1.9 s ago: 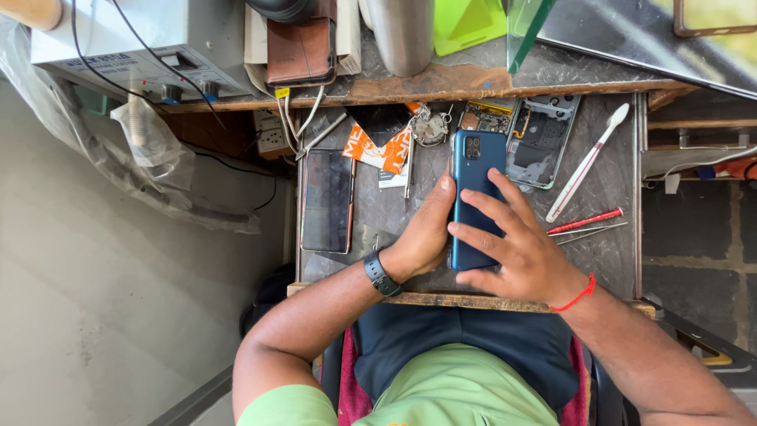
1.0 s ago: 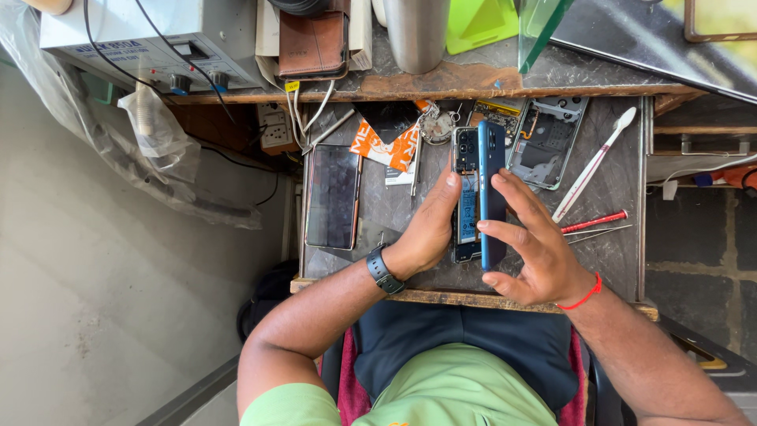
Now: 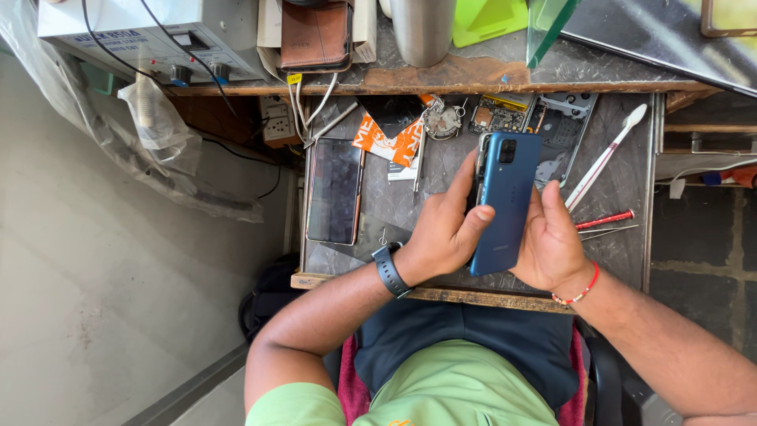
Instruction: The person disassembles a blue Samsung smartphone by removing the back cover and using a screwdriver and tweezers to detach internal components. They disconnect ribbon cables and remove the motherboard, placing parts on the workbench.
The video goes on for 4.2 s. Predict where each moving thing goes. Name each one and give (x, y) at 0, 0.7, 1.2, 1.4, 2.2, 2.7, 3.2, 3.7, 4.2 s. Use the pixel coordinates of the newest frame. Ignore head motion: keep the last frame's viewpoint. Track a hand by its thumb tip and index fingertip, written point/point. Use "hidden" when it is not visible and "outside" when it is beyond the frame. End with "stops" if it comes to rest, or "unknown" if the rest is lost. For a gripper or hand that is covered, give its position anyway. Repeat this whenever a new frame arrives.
Samsung smartphone body: (485, 189) (518, 199) (519, 210) (518, 218) (521, 208) (521, 208) (508, 214) (537, 188) (539, 188)
blue phone back cover: (506, 204) (520, 197) (520, 209) (518, 215) (507, 222) (507, 225) (500, 234) (522, 201) (528, 195)
silver metal pry tool: (420, 160) (420, 150) (416, 120) (402, 141) (423, 157) (431, 187) (425, 168) (432, 173) (493, 207)
left hand: (491, 206)/(473, 145) (413, 172)/(403, 164) (403, 158)/(403, 131) (421, 158)/(418, 147) (436, 164)/(432, 157) (459, 187)/(451, 179) (450, 180)/(442, 168) (482, 208)/(471, 173) (499, 244)/(510, 166)
right hand: (556, 183)/(499, 174) (576, 185)/(491, 186) (572, 186)/(489, 193) (559, 189)/(483, 196) (564, 202)/(509, 195) (535, 233)/(507, 205) (525, 242)/(493, 213) (538, 199)/(509, 180) (538, 204)/(522, 176)

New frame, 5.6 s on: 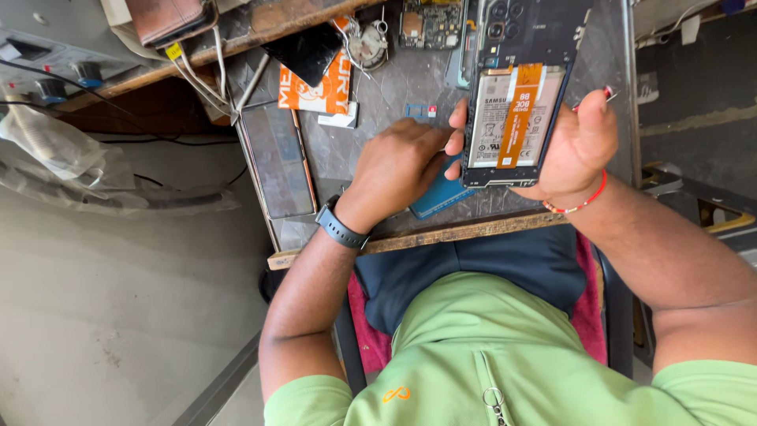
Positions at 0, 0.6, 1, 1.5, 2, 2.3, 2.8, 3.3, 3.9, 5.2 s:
Samsung smartphone body: (524, 85) (519, 89) (513, 96) (507, 103) (521, 90) (539, 68) (633, 45) (688, 28) (690, 25) (467, 138)
blue phone back cover: (444, 189) (439, 182) (437, 171) stops
silver metal pry tool: (440, 150) (413, 132) (395, 120) (372, 104) (351, 117) (349, 124) (346, 132) (343, 141) stops
red precision screwdriver: (608, 92) (608, 92) (608, 92) (608, 92) (608, 92) (608, 92) (608, 92) hidden hidden (379, 137)
left hand: (444, 158)/(448, 142) (431, 152)/(440, 142) (427, 148)/(437, 139) (376, 111)/(369, 108) (350, 132)/(339, 107) (337, 112)/(324, 106) (400, 127)/(385, 115) (536, 138)/(536, 133) (556, 130)/(556, 108) (398, 133)/(397, 111)
right hand: (613, 93)/(478, 88) (610, 95)/(474, 98) (604, 101)/(468, 101) (509, 136)/(469, 109) (517, 129)/(485, 88) (555, 102)/(507, 81) (724, 76)/(614, 34) outside/(659, 2) outside/(647, 22) (487, 116)/(441, 104)

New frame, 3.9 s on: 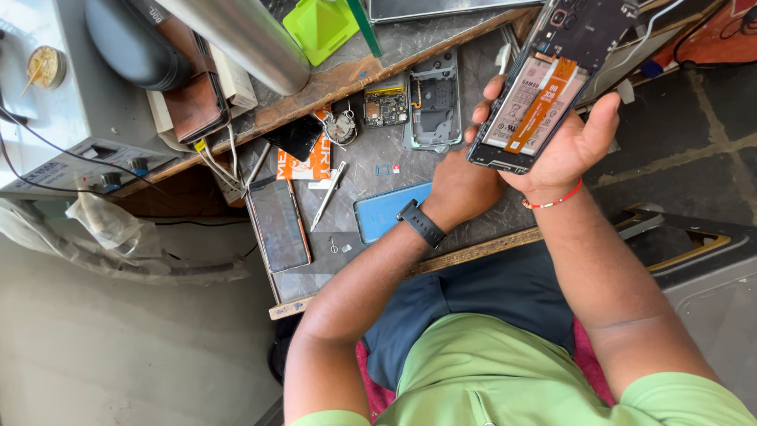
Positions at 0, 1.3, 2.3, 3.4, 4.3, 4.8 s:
Samsung smartphone body: (549, 83) (418, 183) (424, 182) (419, 170) (451, 206) (453, 208)
red precision screwdriver: hidden (331, 189) (350, 179) hidden hidden hidden
left hand: (502, 170)/(499, 153) (358, 185)/(352, 167) (369, 183)/(358, 175) (359, 183)/(354, 172) (407, 197)/(385, 193) (401, 192)/(380, 186)
right hand: (627, 104)/(522, 85) (427, 163)/(396, 160) (431, 169)/(405, 153) (428, 161)/(405, 141) (459, 188)/(432, 175) (464, 190)/(433, 191)

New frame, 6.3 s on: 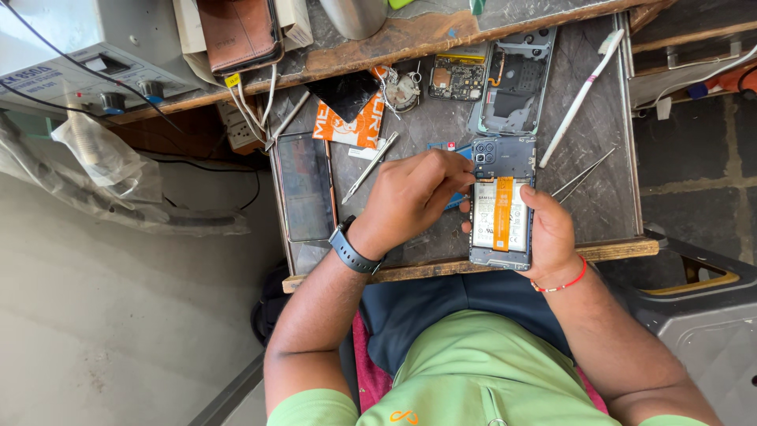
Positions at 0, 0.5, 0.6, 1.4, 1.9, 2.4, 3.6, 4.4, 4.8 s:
Samsung smartphone body: (503, 204) (502, 203) (503, 204) (503, 204) (504, 203) (503, 202) (508, 201) (521, 193) (520, 189)
red precision screwdriver: hidden hidden hidden hidden hidden hidden (467, 181) (467, 249) (476, 249)
left hand: (465, 180)/(458, 174) (465, 184)/(457, 177) (467, 184)/(459, 178) (467, 192)/(466, 184) (471, 190)/(460, 178) (469, 180)/(455, 162) (479, 183)/(461, 170) (475, 253)/(461, 243) (483, 256)/(467, 259)
right hand: (530, 187)/(478, 178) (529, 186)/(479, 180) (529, 186)/(480, 180) (532, 187)/(481, 179) (531, 185)/(481, 179) (532, 185)/(481, 178) (534, 188)/(481, 172) (578, 161)/(490, 156) (576, 160)/(490, 150)

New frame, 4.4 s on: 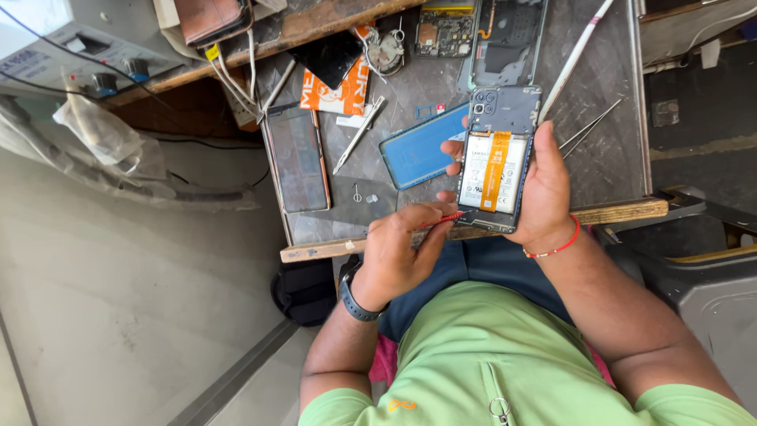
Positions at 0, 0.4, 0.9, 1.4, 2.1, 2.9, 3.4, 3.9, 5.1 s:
Samsung smartphone body: (499, 159) (498, 154) (492, 123) (473, 82) (472, 89) (484, 83) stops
red precision screwdriver: (441, 220) (451, 220) (431, 192) (411, 154) (398, 169) (391, 167) (399, 166) stops
left hand: (451, 224)/(432, 214) (459, 226)/(440, 230) (441, 200)/(414, 201) (426, 151)/(392, 150) (424, 163)/(390, 160) (413, 159)/(381, 157) (416, 162)/(386, 167) stops
right hand: (556, 121)/(467, 121) (553, 120)/(466, 115) (550, 97)/(463, 81) (523, 47)/(440, 45) (516, 63)/(437, 53) (534, 58)/(453, 53) (540, 58)/(454, 52) (538, 63)/(457, 53) (536, 56)/(454, 54)

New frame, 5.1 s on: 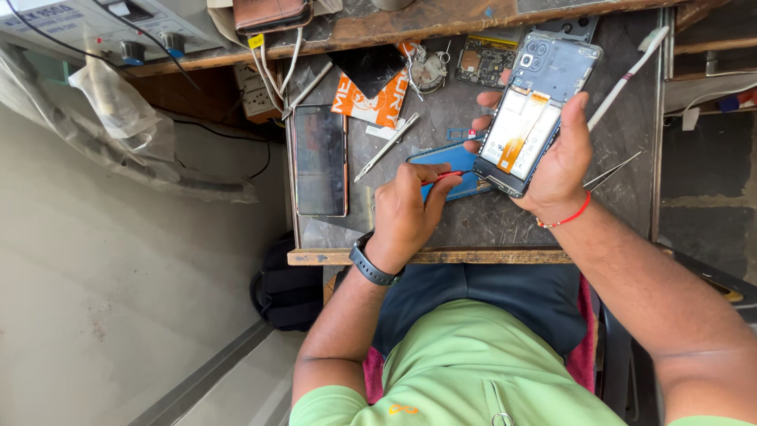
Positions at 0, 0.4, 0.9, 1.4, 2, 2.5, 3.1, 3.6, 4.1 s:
red precision screwdriver: (441, 176) (443, 176) (434, 177) (433, 178) (439, 183) (449, 189) (466, 196) stops
left hand: (455, 178)/(429, 174) (451, 181)/(428, 174) (448, 182)/(424, 173) (450, 176)/(425, 168) (444, 178)/(423, 182) (451, 186)/(430, 189) (472, 196)/(450, 195) (479, 201)/(456, 197) (478, 200)/(456, 196)
right hand: (593, 96)/(508, 82) (585, 99)/(502, 82) (589, 97)/(503, 85) (598, 90)/(512, 80) (610, 95)/(519, 74) (611, 96)/(523, 75) (604, 97)/(516, 76) (585, 104)/(508, 83) (589, 98)/(512, 79)

